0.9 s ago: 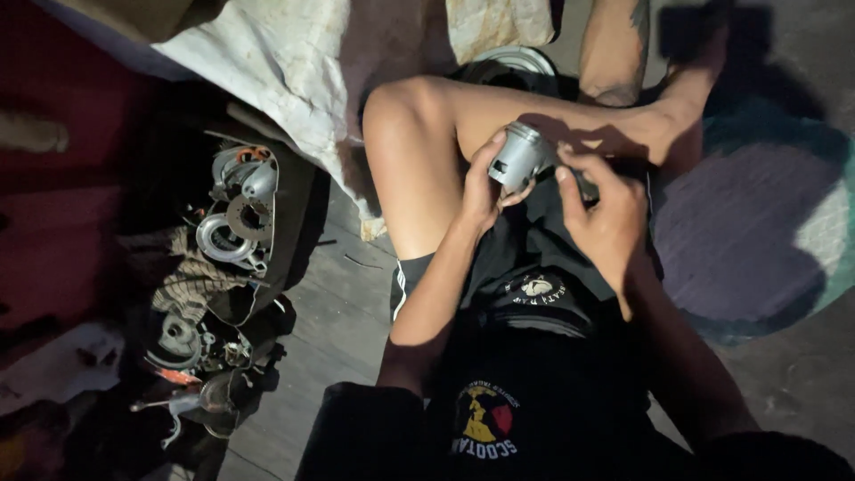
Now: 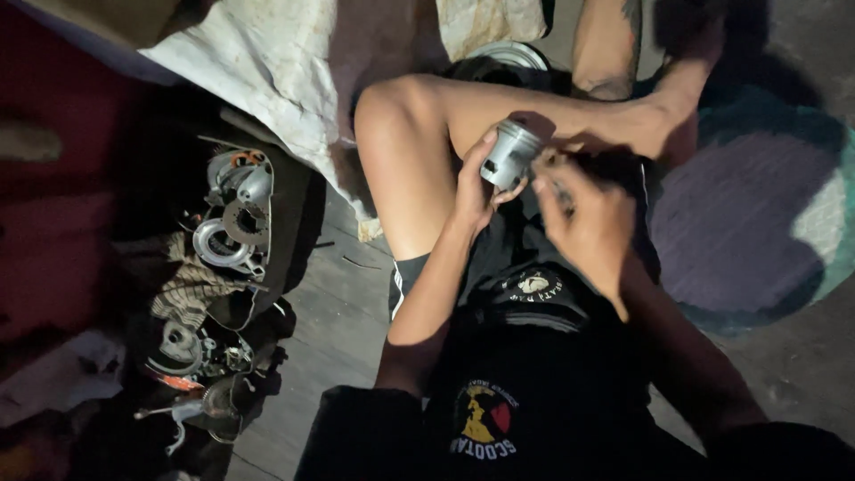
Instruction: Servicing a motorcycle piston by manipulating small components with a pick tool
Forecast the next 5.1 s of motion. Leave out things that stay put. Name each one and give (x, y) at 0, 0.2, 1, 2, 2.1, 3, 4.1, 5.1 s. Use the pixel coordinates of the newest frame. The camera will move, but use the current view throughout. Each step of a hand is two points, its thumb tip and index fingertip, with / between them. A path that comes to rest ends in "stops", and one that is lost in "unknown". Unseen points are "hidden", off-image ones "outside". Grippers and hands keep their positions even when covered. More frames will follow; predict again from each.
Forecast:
small dark flat pick tool: (557, 191) (569, 177) (557, 200) (573, 189) (577, 182) (560, 195) (558, 196) (569, 192)
left hand: (494, 126)/(518, 132) (499, 128)/(523, 125) (503, 130)/(522, 119) (506, 141)/(514, 111) (511, 143)/(524, 117) (501, 121)/(526, 117) (510, 128)/(528, 111) (492, 139)/(521, 114)
right hand: (538, 183)/(538, 176) (550, 168)/(550, 160) (537, 194)/(535, 185) (553, 178)/(549, 166) (561, 174)/(559, 161) (547, 193)/(545, 174) (541, 190)/(538, 179) (555, 184)/(551, 179)

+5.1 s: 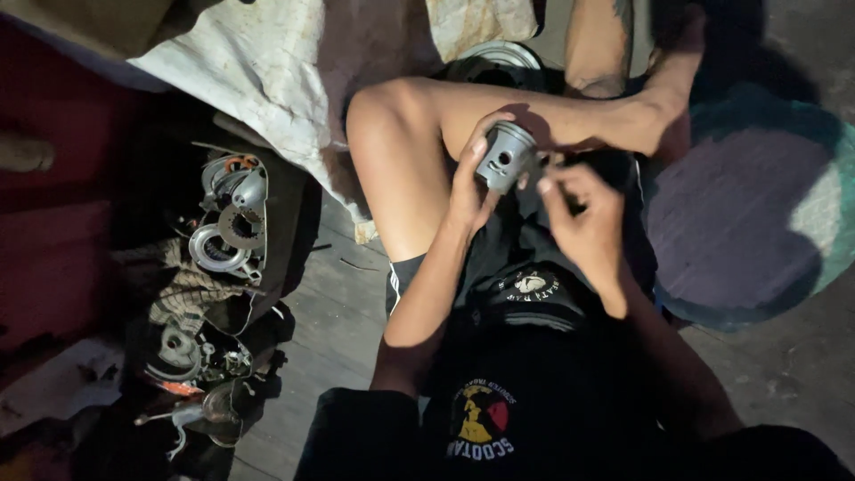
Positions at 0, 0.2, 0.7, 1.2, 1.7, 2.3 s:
small dark flat pick tool: (561, 191) (526, 207) (528, 205) (553, 182) (550, 211) (568, 206)
right hand: (547, 183)/(543, 178) (514, 210)/(514, 197) (515, 203)/(514, 196) (543, 178)/(538, 170) (534, 204)/(534, 198) (557, 198)/(556, 189)

